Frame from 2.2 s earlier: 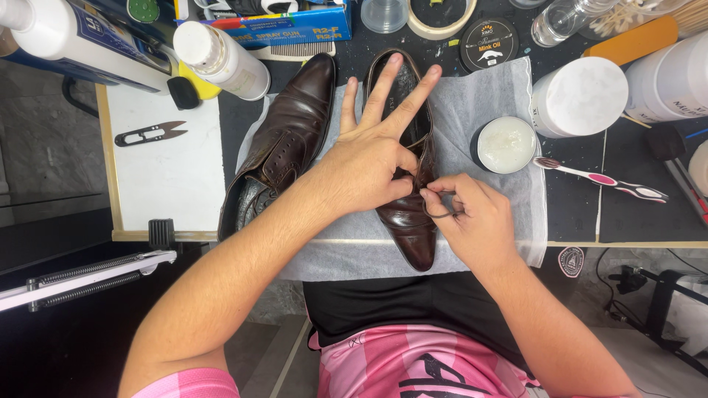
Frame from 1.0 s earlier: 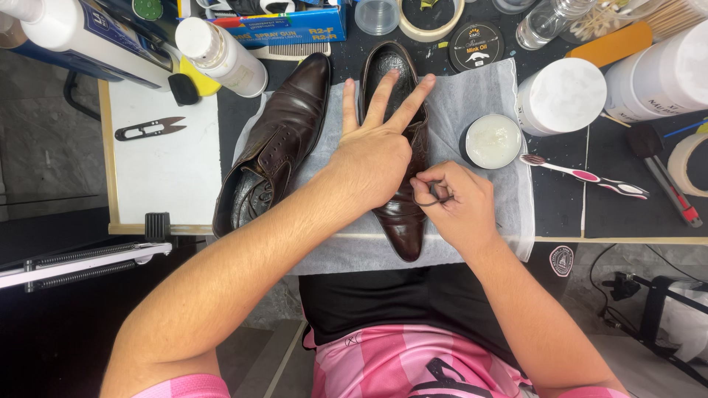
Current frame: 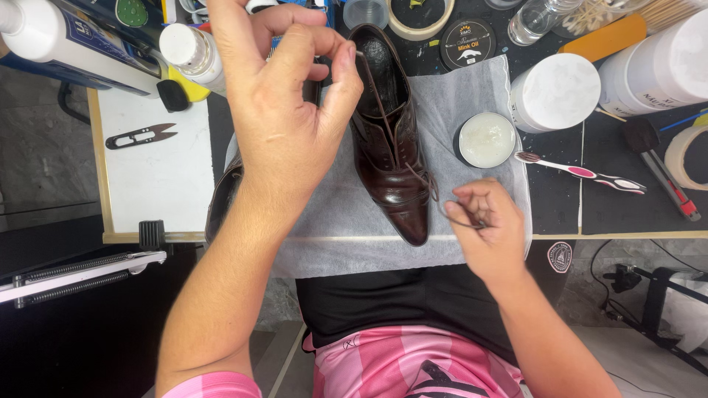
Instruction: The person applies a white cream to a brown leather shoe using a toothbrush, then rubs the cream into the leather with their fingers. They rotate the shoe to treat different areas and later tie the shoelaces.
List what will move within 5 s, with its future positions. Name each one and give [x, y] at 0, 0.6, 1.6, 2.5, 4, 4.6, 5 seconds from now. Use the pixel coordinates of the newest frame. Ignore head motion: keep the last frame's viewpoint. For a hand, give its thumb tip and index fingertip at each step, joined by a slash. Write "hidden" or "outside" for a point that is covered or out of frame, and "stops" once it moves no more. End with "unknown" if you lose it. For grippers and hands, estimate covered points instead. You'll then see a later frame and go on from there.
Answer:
brown shoelace: [420, 177] [434, 174] [410, 154] [413, 158] stops
left hand: [352, 51]/[337, 60] [317, 47]/[312, 52] [377, 113]/[378, 106] [343, 87]/[340, 87] [375, 134]/[372, 118] [374, 136]/[367, 121] [371, 142]/[364, 132]
right hand: [445, 209]/[457, 194] [602, 224]/[589, 221] [419, 142]/[429, 114] [389, 115]/[381, 96] [395, 127]/[392, 119] [388, 130]/[385, 120] [385, 126]/[376, 117]

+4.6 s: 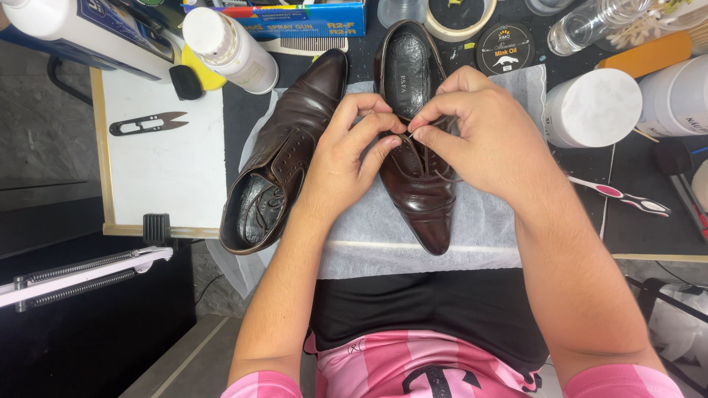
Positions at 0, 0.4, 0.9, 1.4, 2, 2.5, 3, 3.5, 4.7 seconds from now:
brown shoelace: [439, 171] [436, 170] [438, 172] [441, 180] [436, 188] [462, 192] [461, 185] [450, 182] [473, 187]
left hand: [400, 142]/[396, 126] [397, 148]/[392, 138] [332, 138]/[323, 134] [356, 84]/[337, 75] [390, 121]/[380, 105] [403, 141]/[389, 137] [379, 120]/[372, 125] [356, 44]/[319, 10] [302, 250]/[307, 246]
right hand: [416, 137]/[414, 125] [414, 133]/[405, 122] [448, 128]/[448, 116] [448, 193]/[454, 183] [460, 204]/[457, 199] [548, 195]/[546, 186] [614, 208]/[621, 209] [575, 271]/[559, 266] [544, 217]/[540, 196]

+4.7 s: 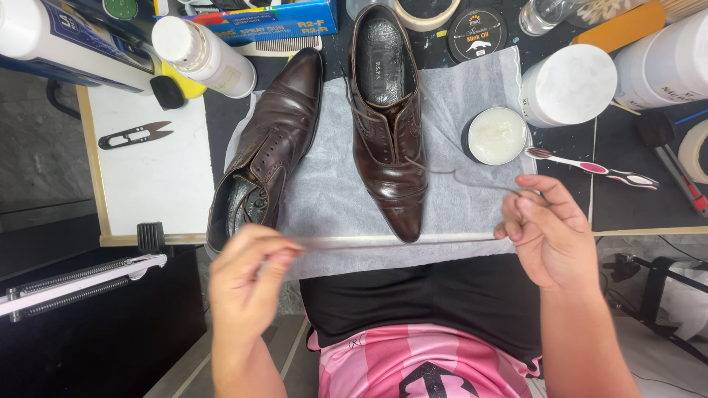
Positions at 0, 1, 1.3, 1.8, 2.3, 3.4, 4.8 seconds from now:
brown shoelace: [456, 177] [450, 201] [442, 196] [431, 239] [430, 234] [376, 215] [373, 211]
left hand: [288, 250]/[293, 245] [379, 194]/[379, 173] [376, 178]/[373, 165] [374, 169]/[372, 151] [378, 168]/[374, 159] [378, 155]/[396, 142] [386, 163]/[371, 145]
right hand: [532, 203]/[526, 182] [501, 210]/[502, 187] [453, 172]/[452, 158] [398, 142]/[388, 113] [409, 145]/[391, 124] [410, 143]/[395, 124] [391, 151]/[387, 149]

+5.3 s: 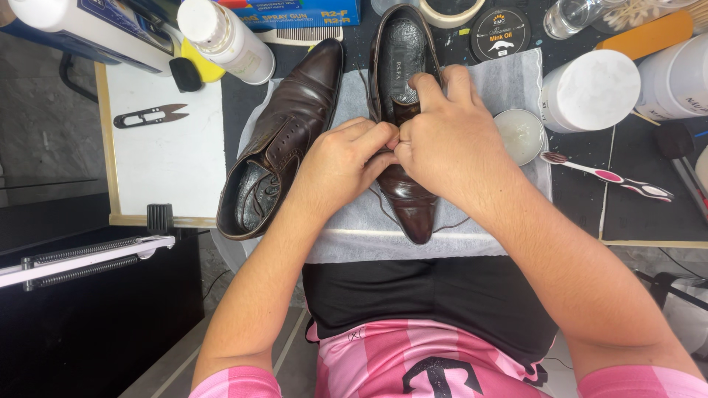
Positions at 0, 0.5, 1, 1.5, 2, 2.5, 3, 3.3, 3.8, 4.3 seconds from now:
brown leather shoe: [404, 122] [401, 122] [402, 121] [405, 122] [405, 122] [405, 122] [404, 120] [403, 123] [394, 163] [406, 139]
brown shoelace: [384, 206] [382, 204] [393, 161] [408, 176] [420, 168] [429, 171] [442, 177] [466, 85] [409, 174] [444, 87]
left hand: [397, 161]/[390, 140] [392, 163]/[389, 142] [398, 174]/[395, 140] [408, 253]/[402, 209] [401, 234]/[394, 219] [407, 132]/[400, 123] [447, 123]/[421, 82] [428, 141]/[415, 127] [444, 124]/[438, 123] [430, 134]/[417, 114]
right hand: [401, 148]/[408, 145] [410, 155]/[413, 147] [419, 151]/[423, 138] [424, 141]/[426, 130] [439, 126]/[436, 118] [437, 131]/[434, 105] [420, 119]/[418, 108] [496, 64]/[495, 53] [409, 156]/[411, 142] [457, 72]/[456, 69]

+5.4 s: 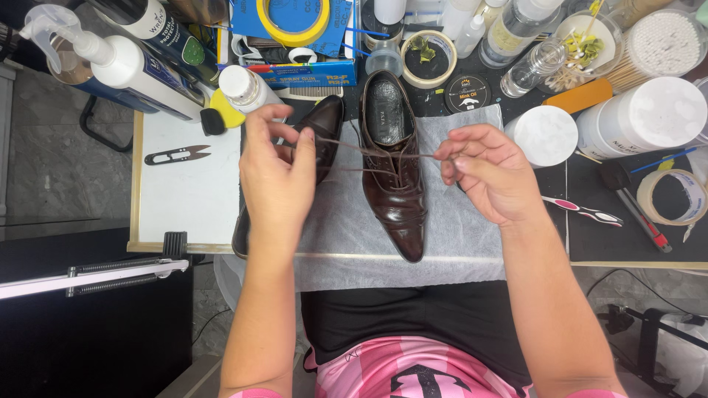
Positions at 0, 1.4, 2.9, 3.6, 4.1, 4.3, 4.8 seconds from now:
brown shoelace: [394, 156] [398, 173] [408, 161] [407, 158] [405, 160] stops
left hand: [308, 133]/[286, 111] [390, 163]/[388, 151] [390, 174]/[390, 162] [392, 179]/[392, 168] stops
right hand: [463, 161]/[455, 137] [414, 164]/[400, 144] [410, 157]/[407, 151] [412, 156]/[409, 150] [408, 158]/[405, 153] stops

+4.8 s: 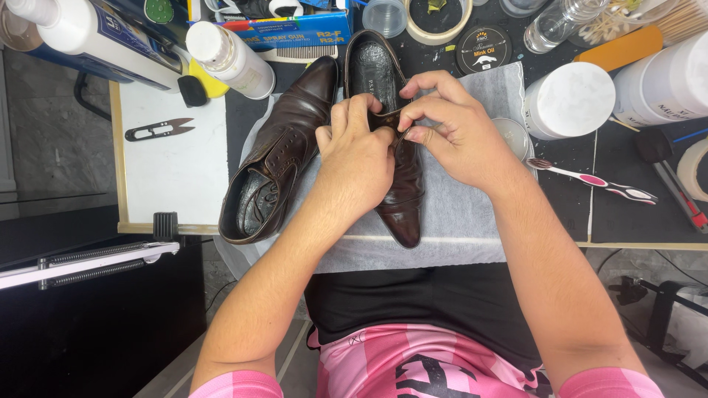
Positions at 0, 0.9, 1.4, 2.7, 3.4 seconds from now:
brown shoelace: [403, 136] [406, 151] [403, 169] [406, 160] [488, 154]
left hand: [387, 160]/[391, 145] [389, 151]/[382, 136] [383, 164]/[388, 150] [396, 136]/[392, 141] [378, 116]/[387, 118]
right hand: [410, 134]/[403, 126] [411, 160]/[404, 132] [403, 178]/[407, 161] [408, 160]/[415, 153] [677, 182]/[662, 176]

